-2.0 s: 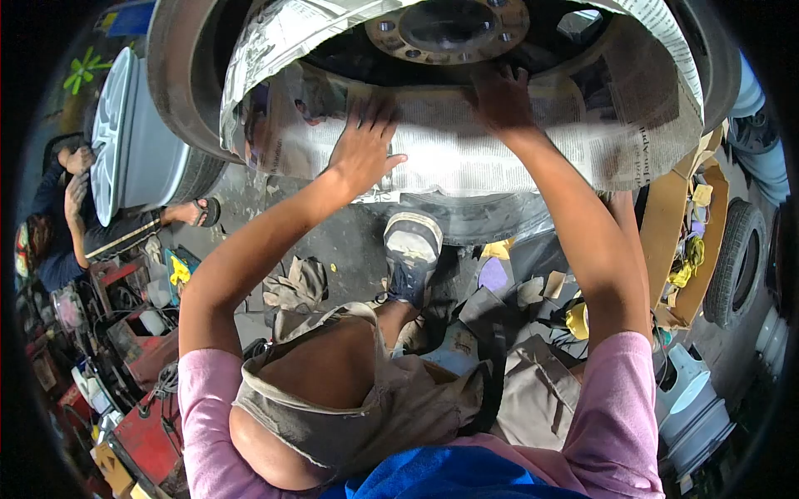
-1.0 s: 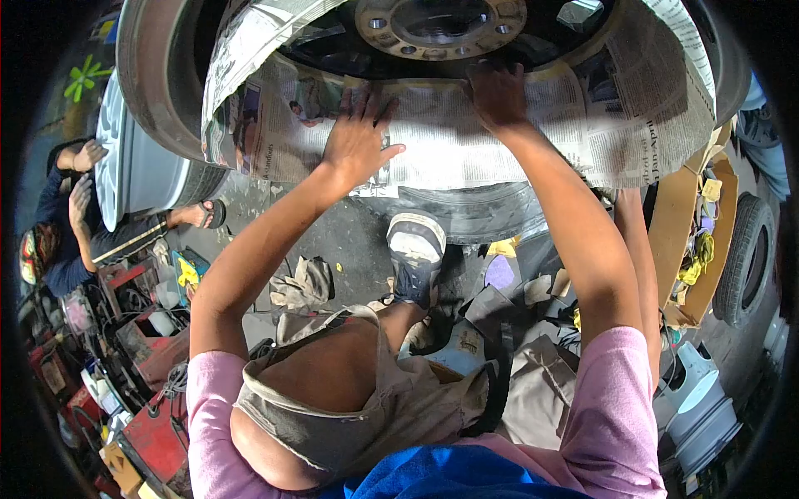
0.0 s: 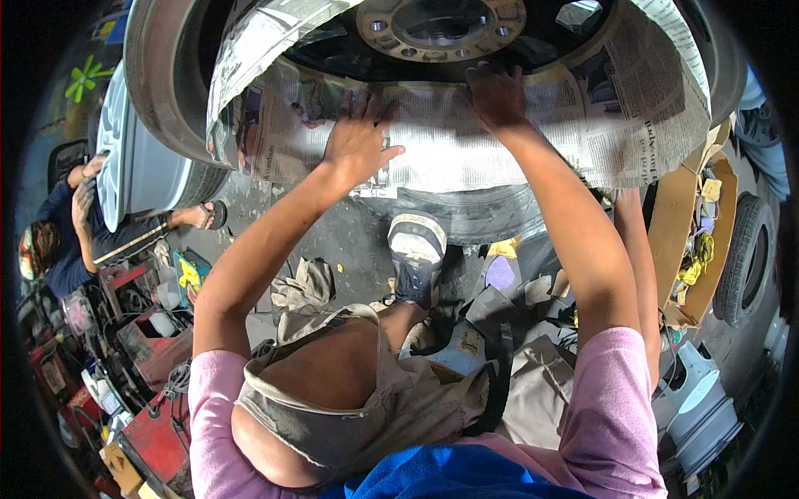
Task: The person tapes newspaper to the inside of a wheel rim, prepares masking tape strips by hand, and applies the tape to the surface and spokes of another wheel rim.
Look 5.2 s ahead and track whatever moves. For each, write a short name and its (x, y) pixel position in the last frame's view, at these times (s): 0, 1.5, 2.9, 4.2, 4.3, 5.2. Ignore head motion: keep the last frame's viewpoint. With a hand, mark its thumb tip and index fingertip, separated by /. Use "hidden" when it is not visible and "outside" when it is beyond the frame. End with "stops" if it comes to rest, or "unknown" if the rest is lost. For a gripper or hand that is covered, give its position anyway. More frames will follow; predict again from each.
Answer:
newspaper sheet: (434, 137) (443, 141) (464, 140) (496, 133) (499, 133) (512, 130)
left hand: (403, 148)/(398, 100) (423, 132)/(395, 82) (431, 119)/(414, 91) (467, 116)/(451, 89) (472, 114)/(452, 88) (483, 106)/(471, 100)
right hand: (464, 87)/(470, 76) (452, 86)/(474, 78) (476, 90)/(496, 79) (521, 66)/(532, 54) (520, 73)/(527, 61) (543, 68)/(534, 48)

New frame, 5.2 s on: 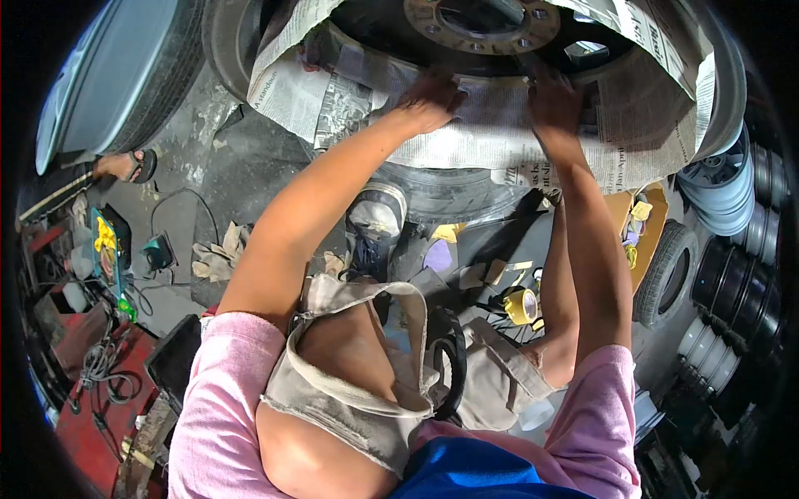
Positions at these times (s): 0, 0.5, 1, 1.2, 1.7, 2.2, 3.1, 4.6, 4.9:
newspaper sheet: (487, 125) (478, 111) (443, 106) (436, 97) (432, 102) (420, 93) (422, 93) (436, 105) (465, 116)
left hand: (467, 98)/(453, 89) (493, 119)/(476, 76) (497, 186)/(481, 125) (447, 119)/(431, 117) (423, 107)/(408, 66) (470, 128)/(469, 113) (494, 90)/(499, 84) (445, 137)/(425, 116) (492, 166)/(474, 132)
right hand: (534, 81)/(533, 63) (494, 70)/(507, 60) (483, 109)/(484, 104) (475, 121)/(478, 106) (534, 178)/(507, 145) (532, 162)/(532, 137) (521, 162)/(518, 140) (502, 179)/(510, 154) (514, 109)/(529, 104)

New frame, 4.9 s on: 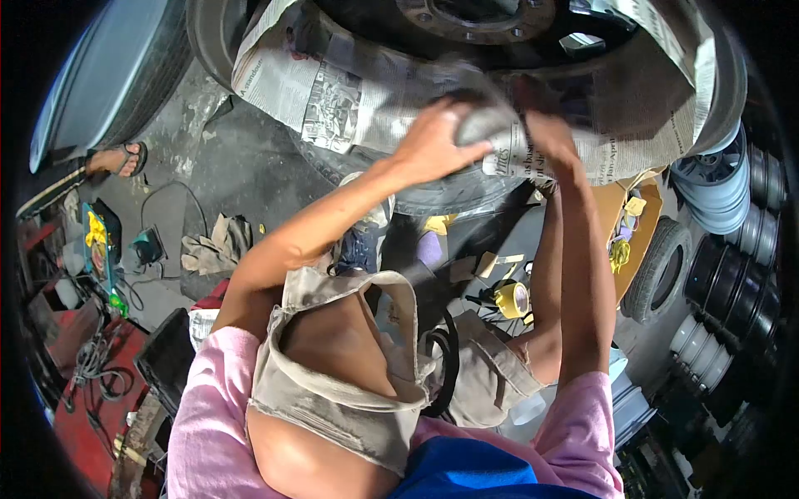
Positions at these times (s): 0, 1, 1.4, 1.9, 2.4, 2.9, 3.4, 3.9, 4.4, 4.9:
newspaper sheet: (456, 106) (473, 130) (484, 114) (483, 132) (490, 131) (486, 134) (489, 135) (483, 126) (444, 189) (444, 189)
left hand: (482, 156)/(465, 122) (506, 119)/(502, 89) (470, 101)/(461, 71) (514, 117)/(514, 92) (503, 110)/(506, 85) (516, 109)/(527, 88) (535, 111)/(550, 86) (448, 109)/(449, 81) (343, 119)/(341, 76) (449, 421)/(433, 372)
right hand: (506, 99)/(522, 95) (510, 84)/(528, 65) (527, 68)/(539, 73) (534, 69)/(537, 68) (537, 75)/(537, 69) (542, 82)/(541, 82) (543, 90)/(546, 87) (503, 244)/(509, 242) (607, 370)/(608, 366) (509, 360)/(511, 360)

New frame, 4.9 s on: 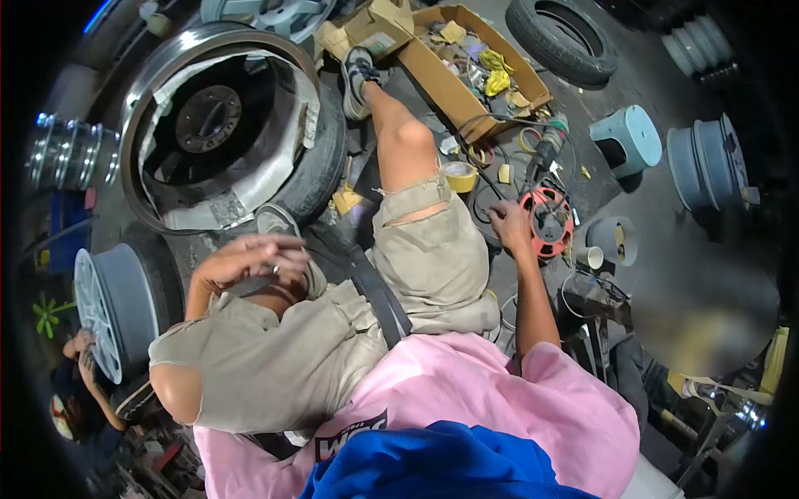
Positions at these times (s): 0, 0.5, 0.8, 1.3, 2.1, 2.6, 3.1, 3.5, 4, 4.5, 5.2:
strip of masking tape: hidden hidden hidden (679, 364) (679, 364) (679, 364) (733, 375) (718, 355) (425, 233) (333, 234) (342, 197)
left hand: (277, 244)/(300, 245) (273, 298)/(295, 303) (302, 298)/(317, 308) (329, 271)/(340, 286) (334, 287)/(340, 301) (346, 261)/(349, 270) (341, 265)/(343, 271) (337, 273)/(339, 278) (223, 190)/(248, 173) (335, 202)/(321, 206) (277, 195)/(275, 201)
right hand: (491, 212)/(497, 210) (468, 219)/(472, 214) (464, 263)/(469, 259) (474, 269)/(478, 266) (464, 299)/(469, 294) (568, 280)/(571, 284) (736, 384)/(736, 403) (720, 389)/(723, 382) (377, 346)/(375, 328) (322, 273)/(328, 265) (339, 192)/(346, 192)

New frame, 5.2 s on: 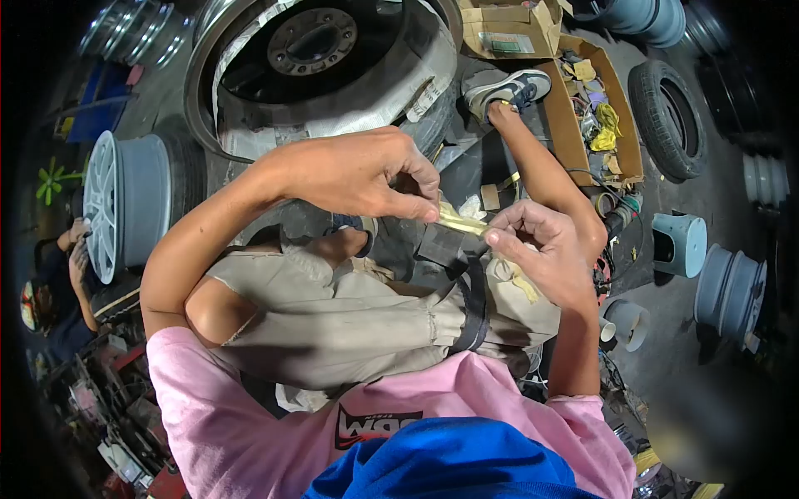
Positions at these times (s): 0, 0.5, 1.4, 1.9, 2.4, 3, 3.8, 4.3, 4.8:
strip of masking tape: (472, 226) (480, 223) (528, 185) (503, 171) (500, 175) (481, 211) (382, 199) (389, 213) (443, 226)
left hand: (439, 221)/(416, 212) (400, 218)/(401, 212) (399, 181)/(417, 144) (384, 166)/(394, 132) (377, 163)/(388, 140) (370, 196)/(371, 183) (374, 209)/(362, 208) (362, 231)/(358, 222) (362, 166)/(354, 160)
right hand: (489, 236)/(492, 235) (508, 224)/(523, 233) (594, 157)/(607, 179) (571, 171)/(582, 194) (566, 199)/(574, 197) (544, 234)/(551, 230) (415, 225)/(411, 163) (390, 234)/(401, 224) (575, 165)/(559, 146)

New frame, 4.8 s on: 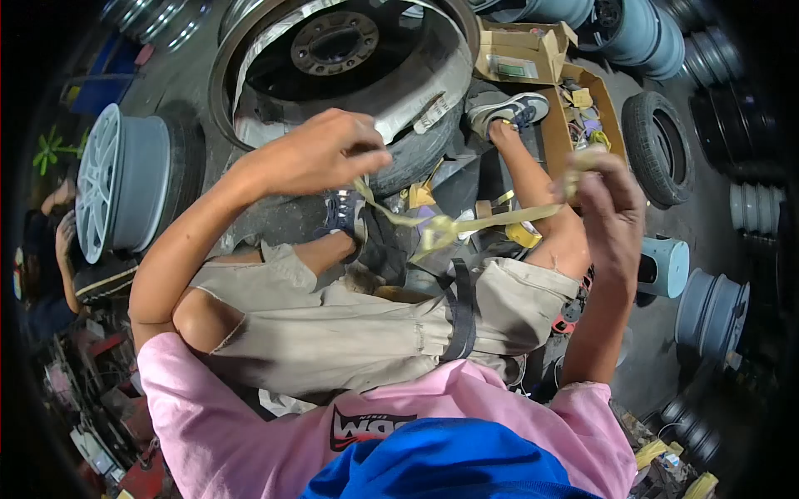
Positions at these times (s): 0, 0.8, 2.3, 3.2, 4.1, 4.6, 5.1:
strip of masking tape: (456, 226) (539, 264) hidden (668, 199) (428, 144) (444, 99) (447, 100)
left hand: (388, 161)/(377, 156) (260, 230)/(255, 242) unknown
right hand: (581, 176)/(569, 159) (764, 302)/(767, 290) unknown

